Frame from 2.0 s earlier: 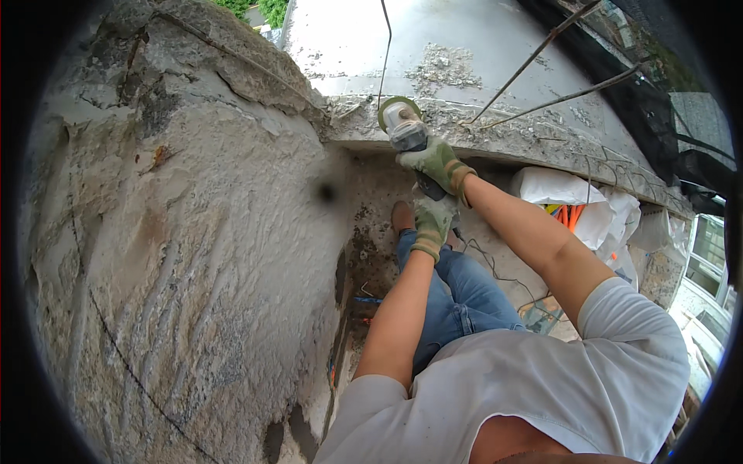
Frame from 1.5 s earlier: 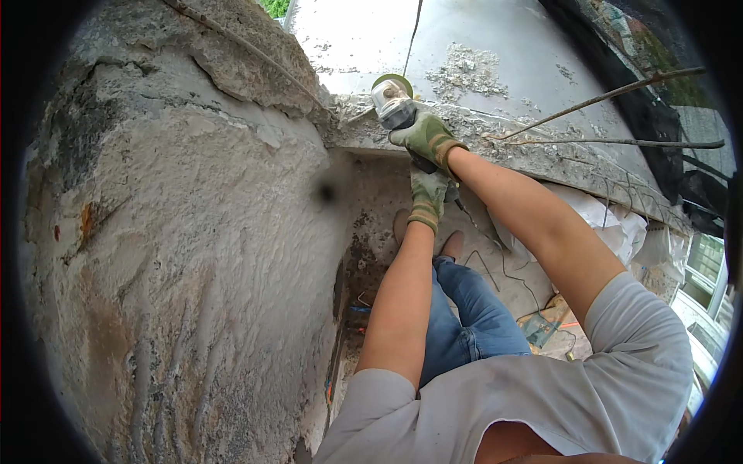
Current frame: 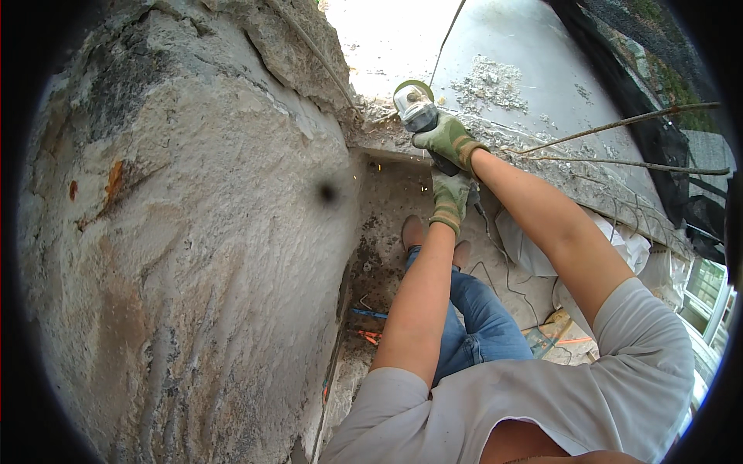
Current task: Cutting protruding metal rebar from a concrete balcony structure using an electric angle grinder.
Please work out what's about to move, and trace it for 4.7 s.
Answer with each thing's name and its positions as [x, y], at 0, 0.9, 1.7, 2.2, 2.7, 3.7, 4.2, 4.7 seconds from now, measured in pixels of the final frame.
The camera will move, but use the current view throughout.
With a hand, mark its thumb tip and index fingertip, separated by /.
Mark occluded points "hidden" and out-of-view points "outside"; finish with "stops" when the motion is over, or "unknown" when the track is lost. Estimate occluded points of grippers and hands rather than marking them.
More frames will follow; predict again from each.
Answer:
angle grinder: [430, 136] [430, 132] [431, 132] [427, 133] [440, 157] [511, 233] [513, 237] [494, 224]
left hand: [470, 164]/[458, 155] [469, 164]/[456, 153] [471, 165]/[461, 157] [469, 165]/[460, 161] [470, 201]/[471, 189] [384, 135]/[376, 106] [366, 122]/[353, 120] [433, 205]/[432, 197]
right hand: [418, 139]/[423, 125] [419, 139]/[425, 124] [420, 140]/[427, 126] [416, 141]/[423, 128] [432, 166]/[442, 151] [501, 241]/[503, 227] [503, 248]/[505, 232] [485, 233]/[486, 219]

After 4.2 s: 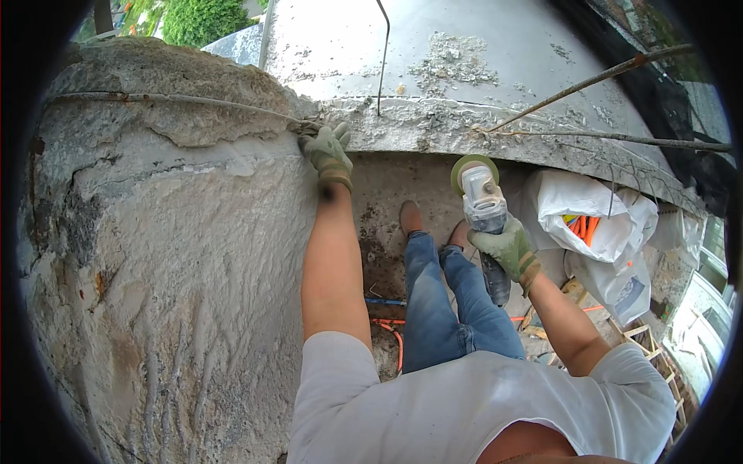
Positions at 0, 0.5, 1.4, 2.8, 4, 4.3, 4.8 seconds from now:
angle grinder: [488, 223] [464, 212] [364, 151] [362, 145] [358, 143] [376, 149] [465, 214]
left hand: [327, 127]/[316, 127] [404, 199]/[403, 189] [397, 186]/[394, 179] [396, 179]/[392, 172] [392, 176]/[389, 171] [410, 192]/[410, 193] [307, 105]/[290, 100]
right hand: [476, 236]/[479, 217] [454, 223]/[457, 207] [343, 156]/[354, 153] [343, 151]/[353, 145] [341, 152]/[354, 147] [357, 154]/[367, 150] [453, 227]/[459, 211]

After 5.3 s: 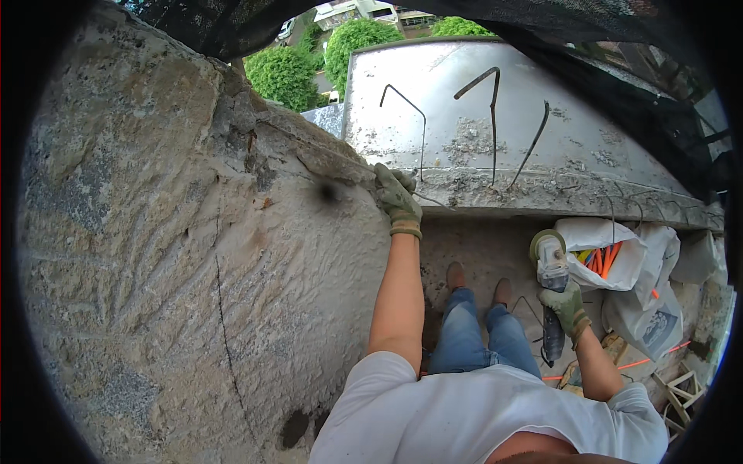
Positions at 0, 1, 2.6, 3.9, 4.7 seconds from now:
angle grinder: [553, 288] [614, 296] [629, 290] [583, 279] [576, 292]
long bent rebar rod: [325, 151] [390, 222] [378, 298] [463, 399] hidden
left hand: [374, 164]/[395, 178] [385, 206]/[407, 218] [350, 271]/[347, 258] [486, 407]/[483, 408] [460, 357]/[454, 350]
right hand: [545, 293]/[548, 291] [605, 297]/[605, 295] [621, 284]/[621, 281] [576, 285]/[573, 274] [561, 297]/[557, 292]

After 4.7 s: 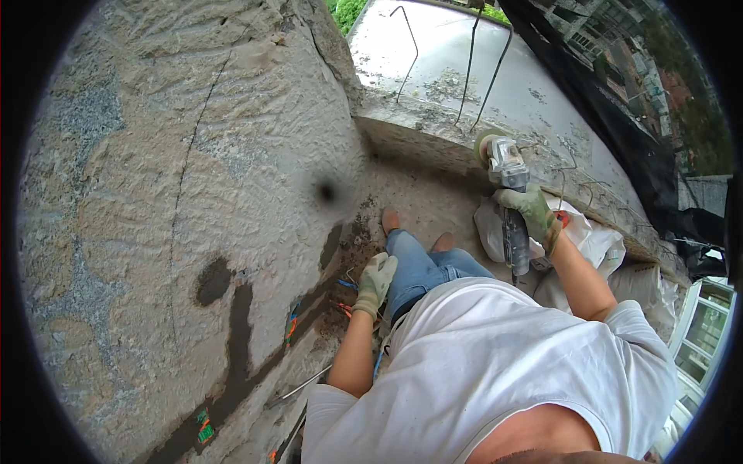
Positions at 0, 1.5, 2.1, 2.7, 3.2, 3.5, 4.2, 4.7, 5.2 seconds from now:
angle grinder: [512, 197] [351, 126] [341, 125] [344, 119] [346, 117] [343, 117] [344, 119] [346, 131] [369, 152]
left hand: [390, 269]/[384, 264] [355, 156]/[339, 160] [350, 150]/[334, 154] [349, 146]/[336, 148] [350, 142]/[341, 146] [349, 142]/[340, 147] [351, 140]/[342, 148] [343, 157]/[335, 161] [371, 188]/[363, 190]
right hand: [497, 196]/[494, 196] [345, 116]/[343, 122] [338, 120]/[335, 124] [337, 115]/[335, 122] [339, 113]/[337, 119] [336, 114]/[334, 120] [337, 117]/[334, 123] [338, 126]/[337, 131] [364, 144]/[362, 147]

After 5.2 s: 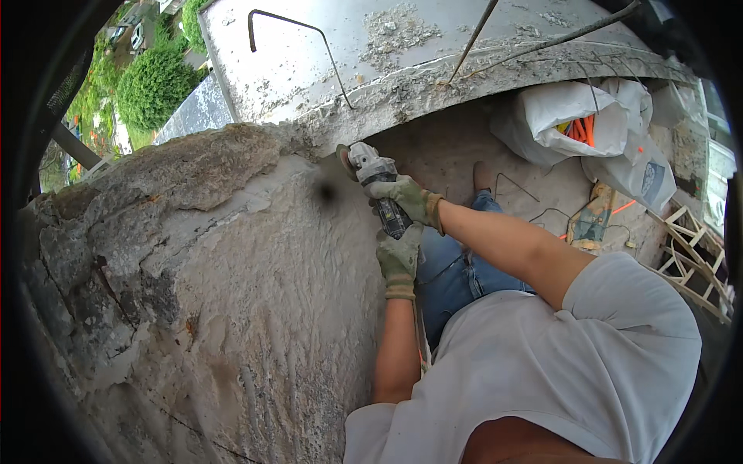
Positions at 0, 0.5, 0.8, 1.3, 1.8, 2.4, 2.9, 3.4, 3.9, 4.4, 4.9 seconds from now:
angle grinder: [381, 189] [431, 179] [436, 183] [520, 184] [604, 199] [609, 263] [609, 274] [594, 304] [574, 327] [583, 353] [596, 397]
left hand: [416, 226]/[406, 229] [466, 215]/[463, 210] [473, 221]/[462, 212] [527, 266]/[515, 217] [570, 258]/[589, 221] [355, 130]/[340, 117] [361, 159]/[343, 139] [389, 168]/[384, 166] [472, 152]/[458, 150] [471, 146]/[457, 145] [547, 122]/[540, 117]
right hand: [373, 192]/[371, 193] [420, 177]/[416, 176] [426, 180]/[422, 177] [513, 173]/[510, 177] [607, 181]/[594, 178] [624, 241]/[617, 236] [619, 264]/[610, 263] [606, 296]/[599, 291] [589, 324]/[581, 318] [595, 354]/[590, 345] [602, 411]/[603, 409]

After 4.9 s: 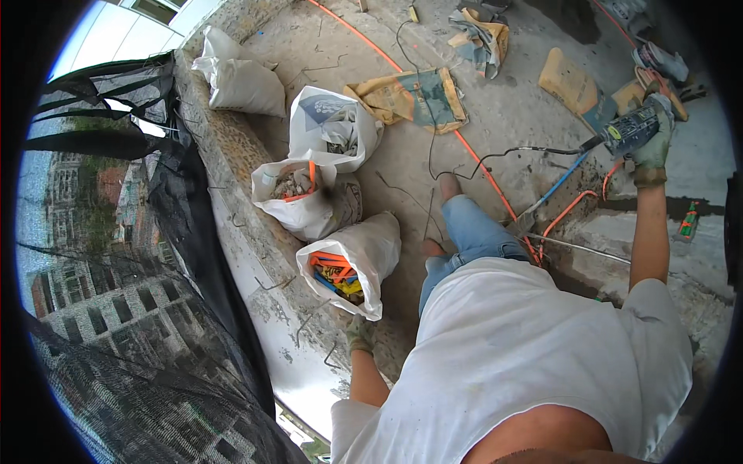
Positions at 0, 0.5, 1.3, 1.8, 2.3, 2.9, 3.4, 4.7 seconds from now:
angle grinder: [636, 125] [603, 35] outside outside outside outside outside [185, 38]
left hand: [360, 315]/[360, 314] [367, 232]/[369, 233] [346, 152]/[349, 154] [342, 143]/[340, 145] [316, 105]/[318, 110] outside outside [197, 24]/[201, 31]
right hand: [657, 106]/[653, 95] [601, 22]/[591, 17] outside outside outside outside outside [180, 36]/[184, 36]

